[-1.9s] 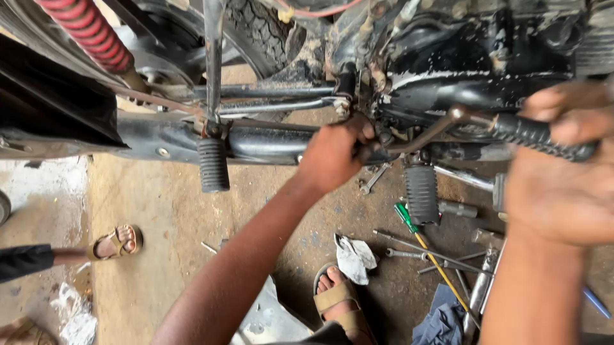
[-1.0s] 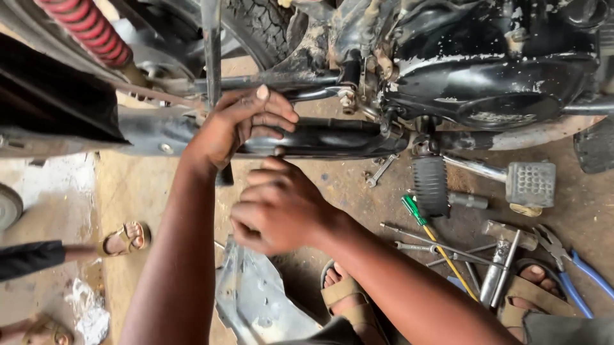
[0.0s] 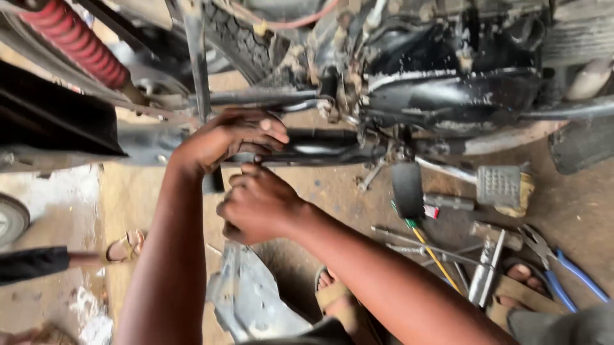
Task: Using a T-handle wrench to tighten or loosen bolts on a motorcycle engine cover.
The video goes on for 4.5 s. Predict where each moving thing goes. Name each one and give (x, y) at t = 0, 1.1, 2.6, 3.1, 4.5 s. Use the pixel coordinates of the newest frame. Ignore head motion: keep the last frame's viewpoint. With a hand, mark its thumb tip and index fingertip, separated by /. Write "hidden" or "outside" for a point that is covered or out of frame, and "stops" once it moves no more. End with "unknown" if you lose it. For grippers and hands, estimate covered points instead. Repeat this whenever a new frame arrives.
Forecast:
kick-start lever with black rubber grip: (257, 161) (457, 105) (483, 68) (483, 68) (525, 63)
crumpled white rag: (361, 271) (361, 271) (329, 210) (349, 246) (392, 282)
left hand: (265, 130)/(279, 130) (390, 155)/(371, 149) (321, 169)/(321, 185) (341, 240)/(333, 225) (498, 126)/(520, 89)
right hand: (230, 237)/(246, 222) (543, 56)/(524, 55) (331, 204)/(328, 185) (354, 251)/(348, 230) (430, 251)/(433, 251)

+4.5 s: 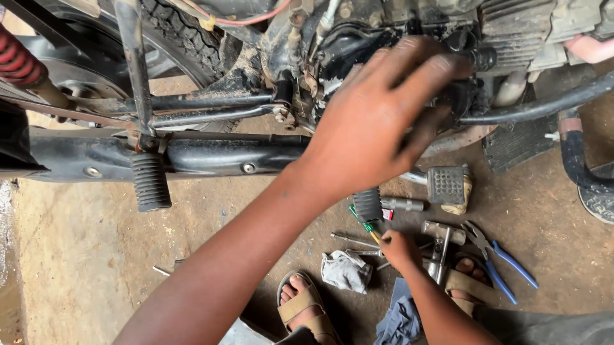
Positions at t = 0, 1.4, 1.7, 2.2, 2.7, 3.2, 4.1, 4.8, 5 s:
kick-start lever with black rubber grip: (460, 62) (309, 202) stops
steel T-handle wrench: (374, 246) (362, 292) (344, 281) (313, 244) (344, 237) (360, 308) (463, 200) (429, 186) (439, 195)
left hand: (439, 121)/(457, 86) (382, 256)/(387, 247) (343, 237)/(346, 213) (293, 220)/(271, 224) (293, 227)/(284, 219) (356, 299)/(346, 303) (449, 298)/(505, 270) outside outside
right hand: (380, 243)/(383, 243) (337, 246)/(338, 252) (328, 249)/(335, 264) (313, 253)/(331, 260) (354, 249)/(358, 239) (371, 319)/(354, 295) (487, 310)/(498, 270) (452, 330)/(445, 293) (449, 339)/(440, 291)

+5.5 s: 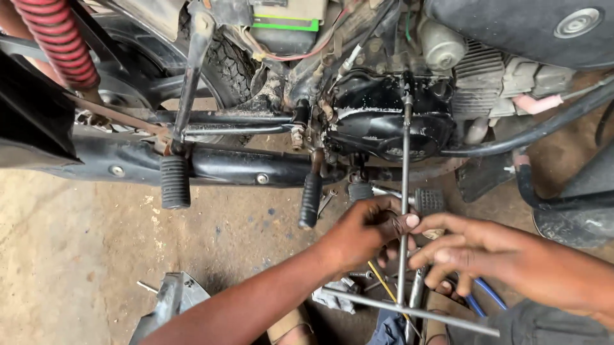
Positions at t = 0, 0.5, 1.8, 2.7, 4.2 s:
steel T-handle wrench: (405, 196) (406, 195) (425, 201) (428, 203) (430, 202)
left hand: (414, 218)/(412, 223) (407, 209)/(420, 213) (436, 178)/(423, 191) (431, 170)/(440, 179) (440, 168)/(435, 181)
right hand: (438, 256)/(420, 230) (436, 241)/(422, 248) (414, 241)/(410, 249) (426, 231)/(414, 234) (427, 237)/(415, 242)

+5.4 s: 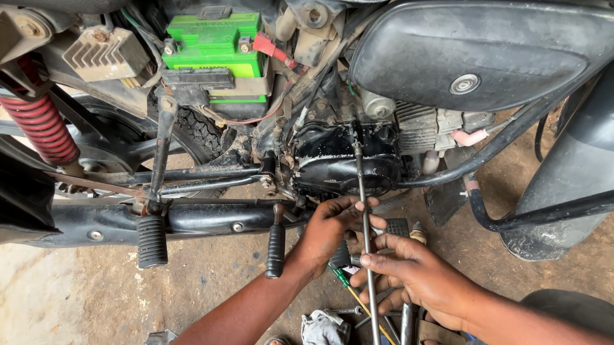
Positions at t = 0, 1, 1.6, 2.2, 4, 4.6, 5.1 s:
left hand: (358, 204)/(374, 203) (360, 205)/(367, 214) (380, 256)/(391, 271) (375, 249)/(399, 263) (382, 257)/(388, 276) (376, 254)/(383, 273) (374, 251)/(381, 271)
right hand: (367, 253)/(364, 259) (376, 292)/(361, 272) (447, 320)/(433, 299) outside/(421, 329) outside/(439, 326) unknown

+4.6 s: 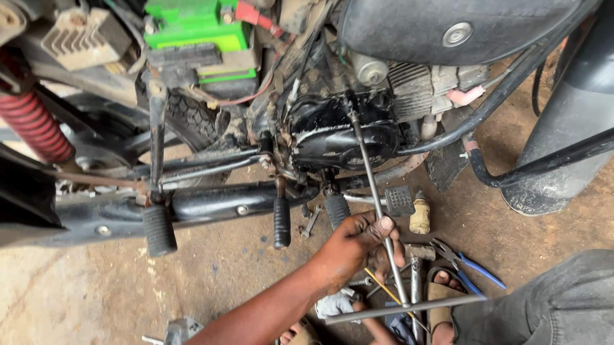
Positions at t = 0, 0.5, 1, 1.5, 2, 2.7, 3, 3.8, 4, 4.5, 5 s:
left hand: (386, 219)/(394, 237) (384, 216)/(392, 236) (382, 215)/(390, 231) (382, 213)/(391, 228) (383, 213)/(385, 225) (382, 212)/(387, 218) (383, 213)/(388, 217) (377, 208)/(383, 216) (379, 211)/(384, 219) (380, 213)/(386, 219) (382, 216)/(397, 213)

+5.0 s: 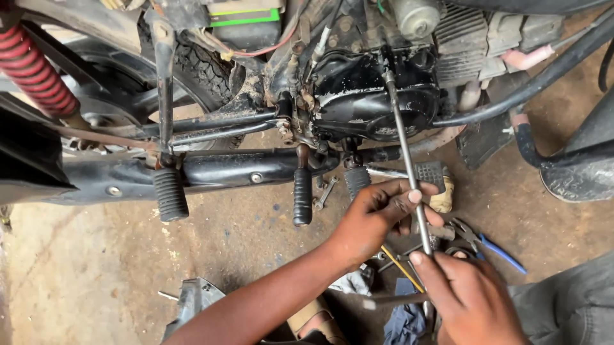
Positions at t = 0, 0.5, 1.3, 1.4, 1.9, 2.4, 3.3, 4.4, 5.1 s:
left hand: (419, 199)/(436, 195) (436, 219)/(445, 215) (423, 209)/(438, 214) (423, 214)/(441, 215) (427, 230)/(442, 223) (416, 225)/(443, 231) (420, 221)/(456, 216) (417, 219)/(446, 216) (415, 219)/(441, 216)
right hand: (430, 285)/(418, 258) (407, 263)/(417, 263) (435, 287)/(418, 264) (439, 286)/(420, 260) (426, 261)/(435, 262) (422, 258)/(437, 257) (413, 253)/(432, 237) (410, 252)/(420, 237) (412, 251)/(424, 235)

